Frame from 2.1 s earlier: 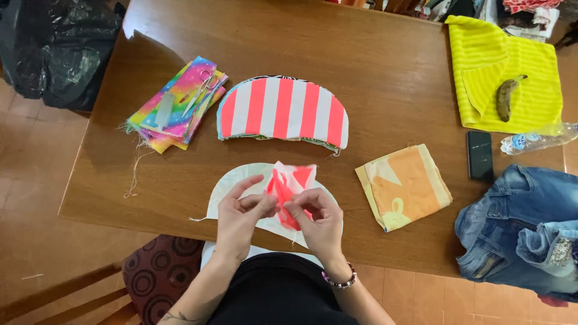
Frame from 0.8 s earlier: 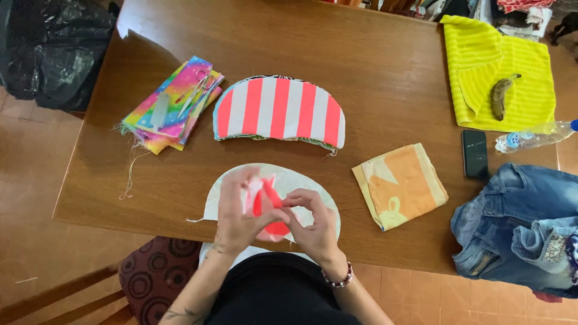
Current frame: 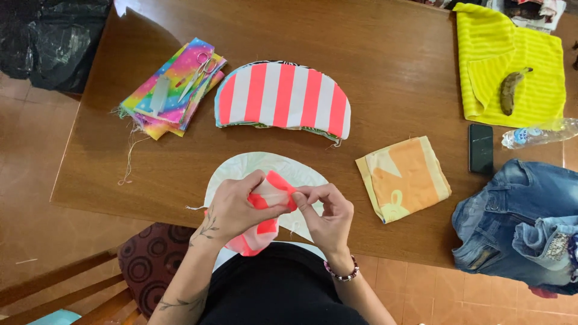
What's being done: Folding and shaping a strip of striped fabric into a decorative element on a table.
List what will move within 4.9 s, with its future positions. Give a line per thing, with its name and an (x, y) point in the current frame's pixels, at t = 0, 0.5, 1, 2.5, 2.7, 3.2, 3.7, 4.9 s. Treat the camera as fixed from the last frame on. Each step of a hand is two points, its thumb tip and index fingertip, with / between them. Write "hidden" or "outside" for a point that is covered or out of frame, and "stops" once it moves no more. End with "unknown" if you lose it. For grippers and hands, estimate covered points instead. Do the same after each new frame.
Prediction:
coral and white striped sewn fabric piece: (263, 211) (269, 198) (275, 199) (275, 206) (273, 199) (289, 179) (286, 157) (305, 174)
left hand: (285, 211)/(263, 196) (258, 218)/(259, 199) (260, 198)/(243, 158) (225, 200)/(240, 175) (256, 204)/(241, 162) (282, 179)/(287, 178) (278, 186)/(277, 191) (264, 175)/(262, 180)
right hand: (292, 195)/(308, 205) (320, 185)/(323, 200) (330, 164)/(332, 170) (333, 183)/(330, 184) (329, 183)/(327, 185) (313, 190)/(312, 198) (300, 179)/(309, 170) (348, 159)/(338, 164)

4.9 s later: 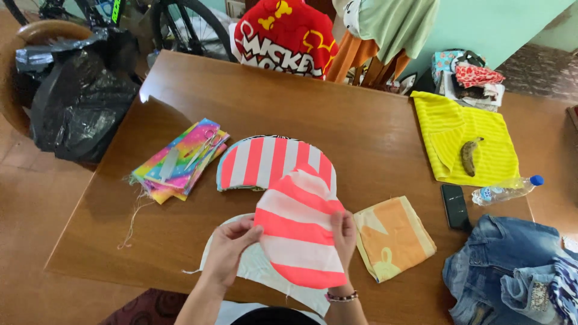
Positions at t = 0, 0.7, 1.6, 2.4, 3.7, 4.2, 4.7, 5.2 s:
coral and white striped sewn fabric piece: (299, 227) (282, 240) (287, 214) (297, 259) (297, 208) (284, 209) (298, 215) (292, 228)
left hand: (264, 228)/(263, 233) (269, 233)/(289, 226) (278, 204)/(284, 216) (283, 211)/(288, 212) (257, 194)/(258, 193) (238, 189)/(253, 185) (274, 212)/(264, 217) (243, 218)/(255, 214)
right hand: (335, 213)/(327, 219) (294, 242)/(301, 217) (305, 203)/(307, 203) (306, 207)/(300, 198) (313, 212)/(333, 189) (305, 213)/(311, 206) (324, 211)/(328, 227) (317, 210)/(330, 207)

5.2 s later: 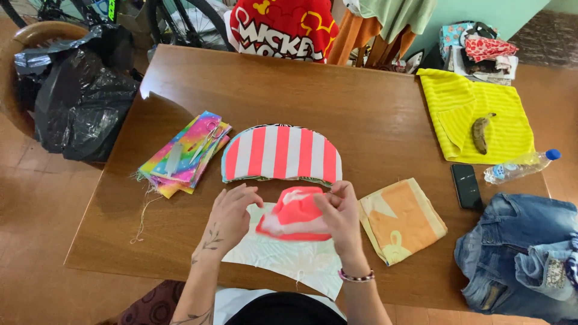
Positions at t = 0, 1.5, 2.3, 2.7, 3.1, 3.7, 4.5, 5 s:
coral and white striped sewn fabric piece: (296, 216) (273, 219) (285, 220) (289, 218) (291, 229) (289, 244) (281, 225) (286, 230)
left hand: (247, 208)/(258, 204) (268, 204)/(259, 197) (263, 196)/(264, 196) (291, 203)/(286, 204) (266, 197)/(265, 201) (270, 199)/(271, 201) (264, 195)/(273, 212) (282, 251)/(274, 183)
right hand: (320, 196)/(333, 193) (298, 211)/(309, 191) (309, 200)/(320, 194) (307, 201)/(321, 196) (317, 194)/(332, 197) (301, 207)/(310, 202) (278, 222)/(298, 197) (329, 189)/(341, 186)

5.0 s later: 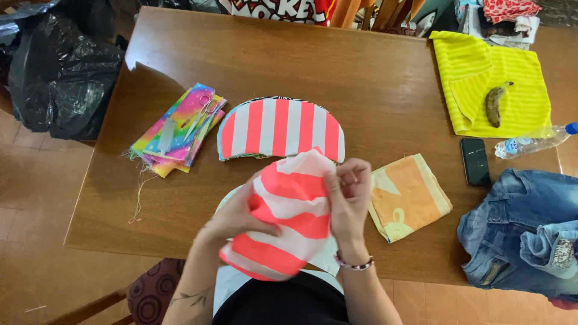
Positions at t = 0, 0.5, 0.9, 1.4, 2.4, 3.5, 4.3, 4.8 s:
coral and white striped sewn fabric piece: (284, 215) (295, 165) (318, 174) (292, 192) (292, 212) (284, 196) (302, 223) (308, 226)
left hand: (281, 237)/(271, 164) (294, 200)/(265, 162) (268, 189)/(277, 190) (274, 193)/(278, 195) (272, 189)/(277, 188) (286, 203)/(262, 172) (277, 218)/(284, 190) (305, 221)/(296, 207)
right hand: (331, 171)/(345, 167) (343, 163)/(351, 165) (350, 169)/(361, 167) (307, 186)/(315, 162) (300, 204)/(304, 180) (295, 195)/(307, 193) (311, 208)/(308, 182) (313, 198)/(322, 180)

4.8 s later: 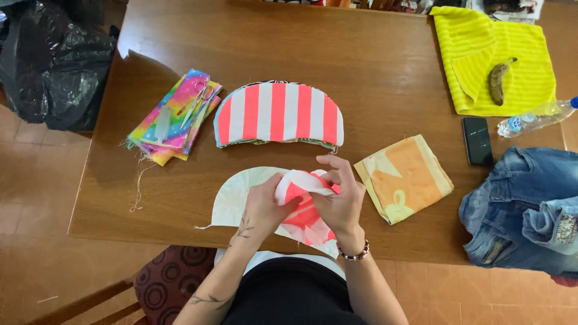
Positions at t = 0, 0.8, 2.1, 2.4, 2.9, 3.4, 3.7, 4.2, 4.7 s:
coral and white striped sewn fabric piece: (305, 206) (296, 216) (282, 197) (273, 178) (264, 191) (265, 170) (276, 165) (297, 174) (295, 184)
left hand: (303, 201)/(294, 189) (286, 213)/(269, 161) (283, 204)/(246, 140) (286, 194)/(252, 143) (240, 174)/(243, 153) (184, 147)/(187, 174) (215, 143)/(208, 148) (293, 177)/(292, 172) (311, 183)/(310, 166)
right hand: (310, 178)/(319, 159) (300, 183)/(295, 159) (305, 162)/(318, 154) (291, 183)/(308, 154) (299, 186)/(314, 171) (363, 169)/(384, 165) (361, 159)/(373, 162) (326, 165)/(345, 171) (320, 165)/(333, 171)

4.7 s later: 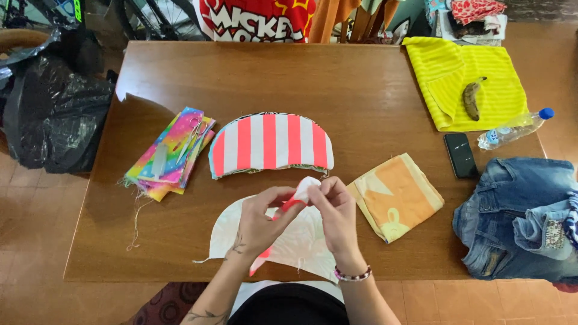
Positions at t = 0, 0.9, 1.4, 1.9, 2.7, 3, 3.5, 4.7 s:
coral and white striped sewn fabric piece: (287, 210) (289, 216) (285, 213) (284, 198) (288, 192) (285, 228) (293, 197) (277, 206)
left hand: (302, 207)/(300, 192) (287, 205)/(281, 189) (272, 196)/(274, 186) (287, 205)/(288, 195) (265, 189)/(283, 201) (239, 192)/(263, 189) (262, 197)/(271, 199) (281, 212)/(271, 215)
right hand: (310, 190)/(322, 194) (294, 201)/(320, 198) (282, 203)/(310, 208) (290, 202)/(315, 213) (283, 208)/(294, 190) (291, 200)/(306, 195) (297, 219)/(310, 175) (295, 201)/(291, 205)

